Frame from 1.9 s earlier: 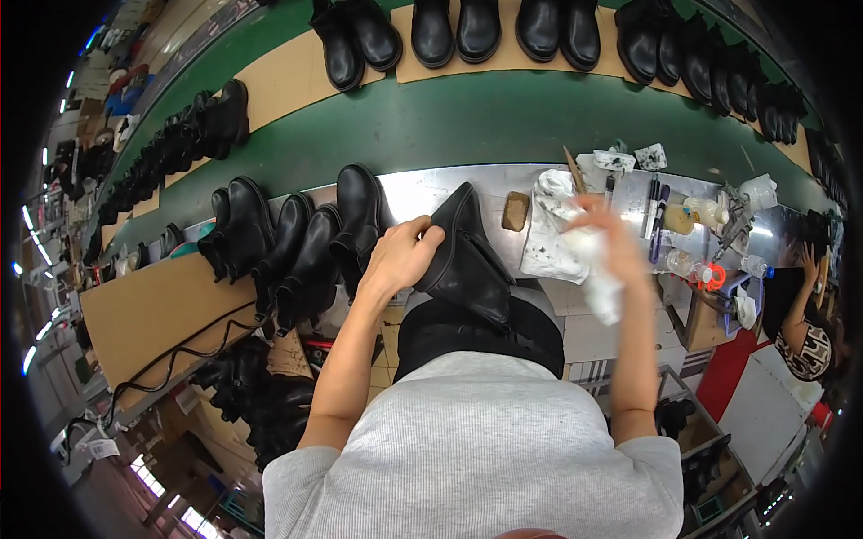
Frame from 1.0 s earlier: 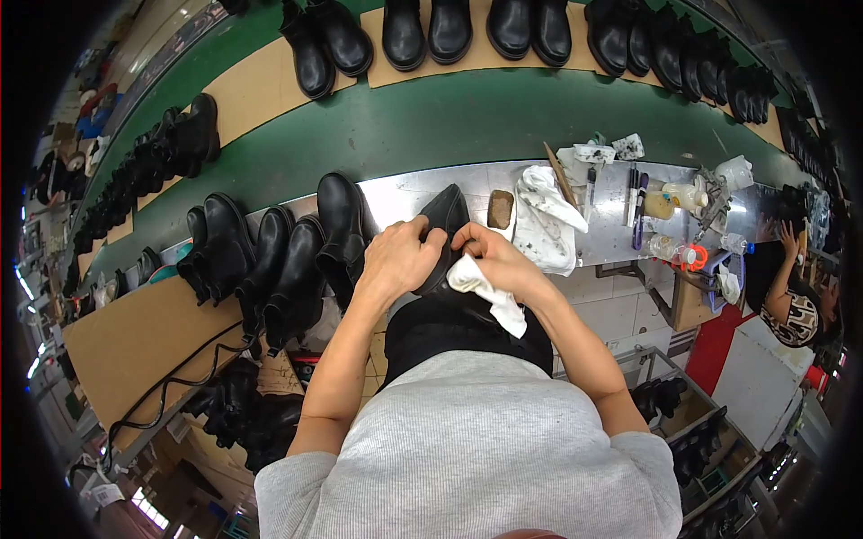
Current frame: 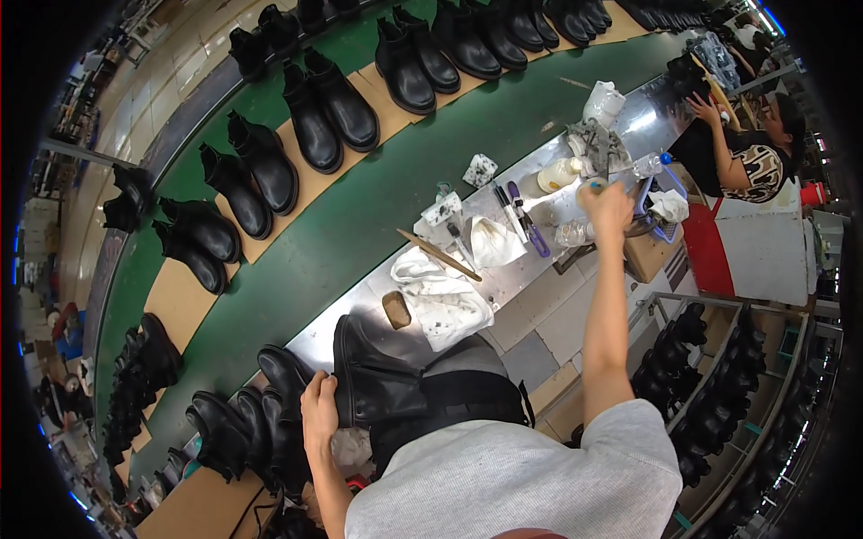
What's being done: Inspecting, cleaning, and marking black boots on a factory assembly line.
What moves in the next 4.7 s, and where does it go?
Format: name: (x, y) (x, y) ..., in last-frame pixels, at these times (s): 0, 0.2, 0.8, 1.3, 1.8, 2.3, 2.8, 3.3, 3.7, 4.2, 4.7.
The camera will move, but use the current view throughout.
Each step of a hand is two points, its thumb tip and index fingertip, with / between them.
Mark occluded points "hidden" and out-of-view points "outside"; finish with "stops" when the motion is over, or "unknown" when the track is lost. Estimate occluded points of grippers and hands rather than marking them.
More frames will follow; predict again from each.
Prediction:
black ankle boot: (371, 377) (373, 376) (357, 364) (354, 331) (338, 320) (343, 309) (320, 359) (173, 329) (164, 335) stops
black ankle boot: (286, 377) (286, 377) (286, 377) (286, 377) (306, 390) (278, 399) (281, 388) (146, 336) (143, 328) stops
black ankle boot: (191, 259) (191, 259) (191, 259) (191, 259) (191, 259) (191, 259) (191, 259) (191, 259) (197, 269) (244, 363) (357, 326)
black ankle boot: (205, 229) (205, 229) (205, 229) (205, 229) (205, 229) (205, 229) (205, 229) (205, 229) (197, 226) (229, 317) (316, 353)
left hand: (329, 379)/(326, 384) (331, 377)/(328, 381) (320, 379)/(326, 389) (313, 411)/(304, 391) (314, 423)/(309, 413) (282, 421)/(280, 405) (316, 405)/(314, 407) (165, 353)/(162, 351) (190, 370)/(172, 358) (164, 382)/(164, 371) (275, 374)/(301, 367)
right hand: (580, 187)/(607, 191) (602, 181)/(618, 181) (591, 220)/(581, 219) (353, 327)/(339, 331) (345, 337)/(332, 342) (345, 325)/(333, 310) (350, 363)/(339, 323) (317, 312)/(315, 294) (181, 278)/(163, 246) (241, 347)/(236, 342) (334, 318)/(363, 323)

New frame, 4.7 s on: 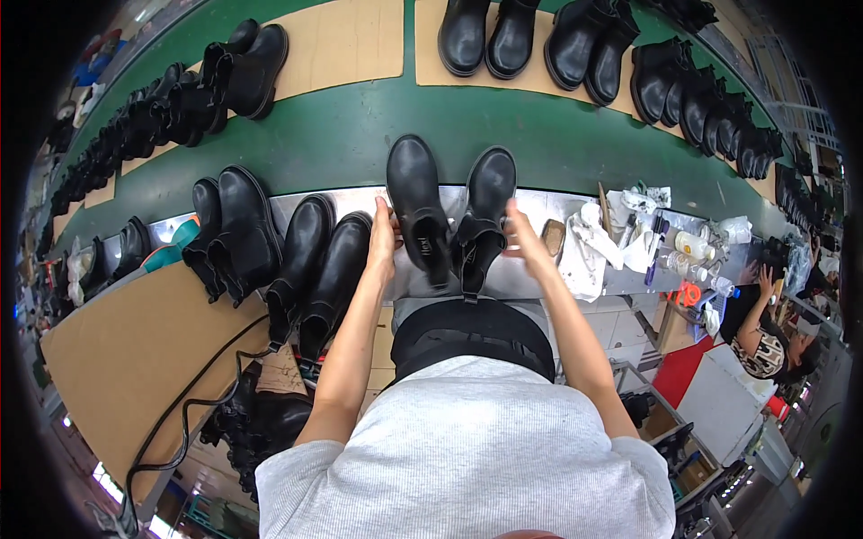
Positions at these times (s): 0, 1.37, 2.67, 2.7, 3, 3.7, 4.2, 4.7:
black ankle boot: (483, 216) (544, 221) (496, 136) (497, 138) (518, 166) (501, 192) (506, 209) (520, 254)
black ankle boot: (419, 209) (421, 216) (443, 139) (444, 139) (443, 194) stops
stained white rag: (587, 253) (587, 253) (587, 253) (587, 253) (587, 253) (586, 251) (590, 312) (661, 265)
clear plastic bottle: (685, 267) (685, 267) (685, 267) (685, 267) (685, 267) (685, 267) (685, 267) (706, 277)
left hand: (377, 201)/(397, 211) (455, 225)/(463, 213) (402, 153)/(446, 165) (402, 153)/(446, 166) (413, 198)/(438, 191) (519, 261)/(483, 206) (504, 276)/(491, 209) (505, 284)/(508, 245)
right hand: (509, 200)/(501, 220) (560, 194)/(519, 206) (538, 164)/(519, 169) (537, 165)/(520, 170) (545, 196)/(527, 186) (590, 253)/(620, 237) (629, 323)/(626, 315) (697, 264)/(694, 256)

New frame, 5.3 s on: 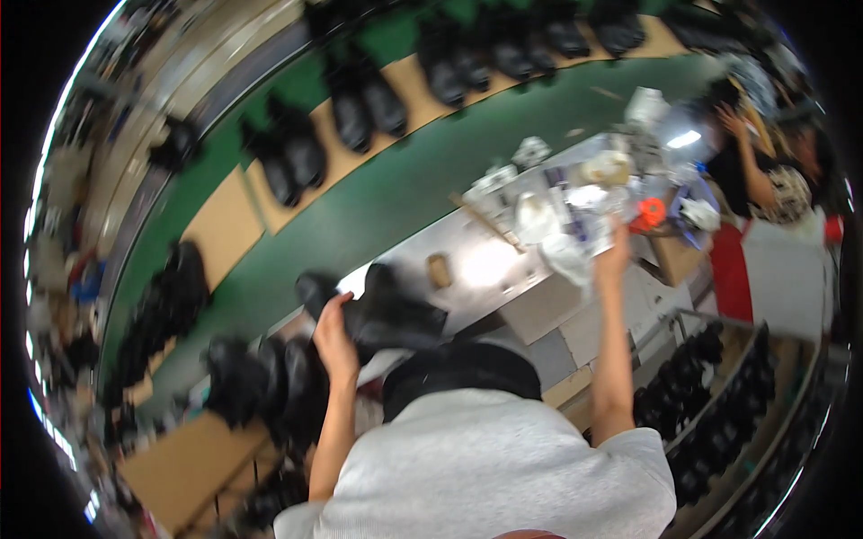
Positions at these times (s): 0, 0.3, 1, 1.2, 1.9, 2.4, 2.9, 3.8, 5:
black ankle boot: (391, 313) (400, 328) (385, 325) stops
stained white rag: (572, 256) (629, 233) (426, 367) (428, 376) (428, 373) (429, 373) (427, 373) (418, 360) (424, 367)
clear plastic bottle: (593, 199) (610, 197) (572, 210) stops
left hand: (334, 306)/(349, 297) (351, 323)/(361, 309) (380, 338)/(383, 326) stops
right hand: (605, 232)/(613, 213) (628, 186)/(632, 171) (417, 363)/(425, 350) (420, 368)/(429, 359) (421, 366)/(431, 357) (422, 366)/(429, 358) (421, 366)/(429, 356) (414, 344)/(422, 342) (419, 364)/(431, 352)

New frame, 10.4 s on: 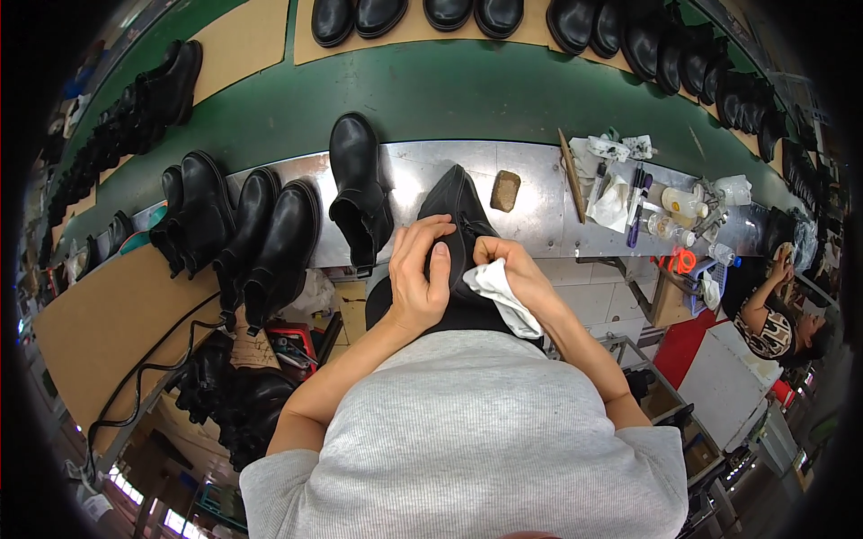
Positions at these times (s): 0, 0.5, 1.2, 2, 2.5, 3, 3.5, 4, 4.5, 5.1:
black ankle boot: (458, 222) (459, 223) (459, 224) (459, 227) (464, 243) (481, 256) (478, 249) (483, 251) (480, 250) (458, 227)
small white cloth: (610, 203) (610, 203) (610, 203) (610, 203) (610, 203) (610, 204) (666, 201) (620, 212) (672, 207) (502, 313)
stained white rag: (502, 296) (500, 296) (500, 291) (498, 289) (511, 291) (542, 198) stops
yellowish plastic bottle: (684, 202) (684, 202) (684, 202) (684, 202) (684, 202) (684, 202) (689, 203) (695, 203) (706, 203) (679, 208)
left hand: (442, 248)/(448, 232) (442, 249)/(448, 234) (439, 250)/(447, 234) (438, 251)/(445, 232) (430, 247)/(440, 228) (427, 243)/(440, 222) (427, 236)/(437, 218) (426, 236)/(437, 216) (429, 237)/(439, 219) (432, 248)/(441, 229)
right hand: (473, 275)/(488, 274) (472, 275)/(486, 275) (474, 269)/(485, 271) (473, 264)/(479, 267) (495, 255)/(493, 255) (622, 198)/(634, 176) (689, 200)/(698, 205) (642, 217)/(674, 201) (692, 180)/(693, 175) (485, 271)/(465, 254)

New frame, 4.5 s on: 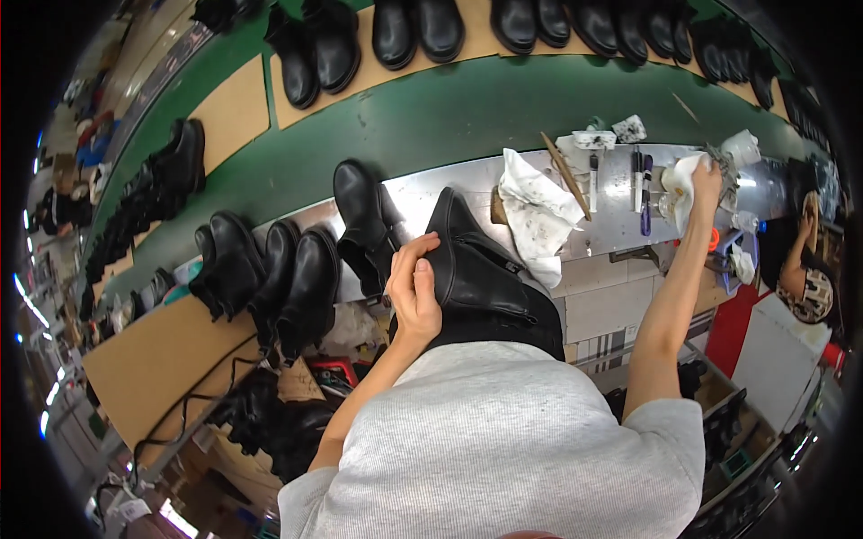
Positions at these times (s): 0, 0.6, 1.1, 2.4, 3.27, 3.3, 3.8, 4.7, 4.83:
black ankle boot: (475, 267) (451, 249) (457, 252) (463, 266) (436, 203) (430, 208) (443, 198) (402, 212) (406, 220)
black ankle boot: (364, 225) (364, 225) (364, 225) (364, 225) (391, 216) (382, 221) (370, 227) (361, 225) (346, 218)
small white cloth: (681, 189) (508, 325) (509, 294) (505, 257) (609, 188) stops
yellowish plastic bottle: (715, 175) (682, 186) stops
left hand: (423, 262)/(433, 244) (427, 271)/(437, 252) (434, 271)/(441, 252) (437, 263)/(426, 245) (356, 200)/(352, 205) (363, 194)/(345, 197) (363, 190)/(343, 179) (359, 202)/(332, 185) (358, 224)/(332, 215)
right hand: (695, 154)/(696, 149) (488, 286)/(466, 273) (479, 272)/(465, 264) (495, 222)/(479, 216) (422, 181)/(452, 165) (415, 181)/(450, 159) (415, 178)/(432, 140) (394, 192)/(423, 154) (417, 200)/(438, 171)

